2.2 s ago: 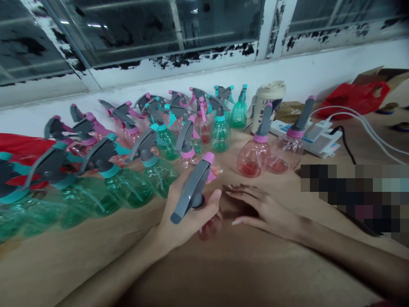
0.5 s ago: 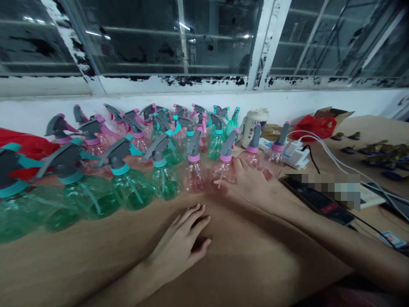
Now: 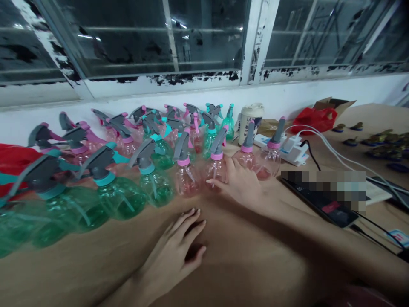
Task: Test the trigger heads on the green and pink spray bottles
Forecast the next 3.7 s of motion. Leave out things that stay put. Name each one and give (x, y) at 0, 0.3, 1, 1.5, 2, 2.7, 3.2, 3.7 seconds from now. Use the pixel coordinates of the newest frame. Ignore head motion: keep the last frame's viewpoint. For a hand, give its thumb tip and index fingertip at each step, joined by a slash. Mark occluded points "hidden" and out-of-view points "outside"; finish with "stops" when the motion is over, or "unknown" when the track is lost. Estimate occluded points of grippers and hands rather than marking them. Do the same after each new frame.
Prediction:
pink spray bottle with grey trigger: (246, 154) (246, 158) (245, 157) (247, 157) (261, 189) (203, 253) (203, 230) (201, 223)
left hand: (200, 247)/(206, 223) (205, 243)/(211, 220) (238, 238)/(244, 218) (235, 232)/(242, 219) (234, 219)/(230, 196) (208, 219)/(217, 202) (212, 216)/(226, 203) (214, 215)/(222, 213)
right hand: (210, 177)/(223, 159) (229, 176)/(239, 155) (240, 163)/(247, 150) (240, 165)/(250, 151) (249, 205)/(255, 180) (209, 290)/(200, 226) (222, 222)/(214, 218) (224, 226)/(217, 224)

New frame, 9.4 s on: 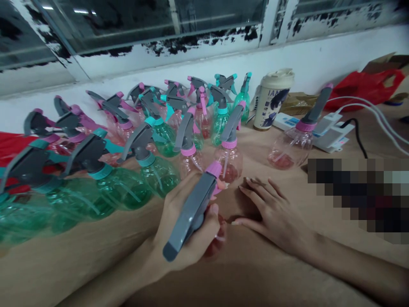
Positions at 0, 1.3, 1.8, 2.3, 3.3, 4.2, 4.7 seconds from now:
pink spray bottle with grey trigger: hidden hidden (280, 201) (269, 158) (260, 143) stops
pink spray bottle with grey trigger: (295, 140) (295, 140) (295, 140) (295, 140) (295, 140) (293, 135) (326, 166)
right hand: (237, 223)/(242, 189) (260, 285)/(241, 198) (276, 237)/(276, 197) (270, 169)/(275, 149) (271, 155)/(274, 134) (288, 142)/(294, 126) (321, 182)/(322, 161)

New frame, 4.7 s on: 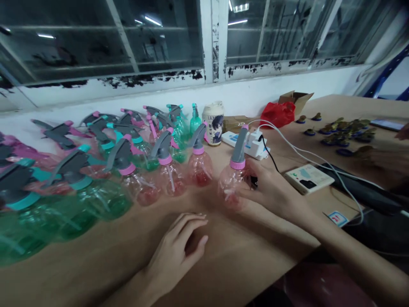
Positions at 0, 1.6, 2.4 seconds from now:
pink spray bottle with grey trigger: (235, 177) (4, 305) outside
left hand: (201, 237)/(208, 225) (123, 235)/(132, 215) (124, 235)/(127, 226)
right hand: (231, 189)/(236, 172) (186, 237)/(179, 220) (178, 228)/(180, 220)

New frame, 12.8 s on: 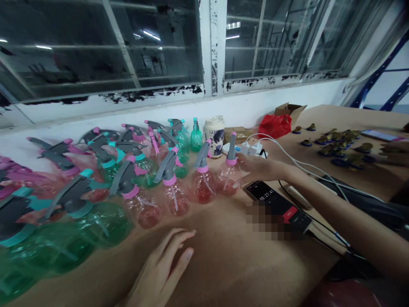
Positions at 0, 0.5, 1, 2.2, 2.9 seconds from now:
left hand: (185, 249)/(193, 237) (154, 284)/(164, 266) outside outside unknown

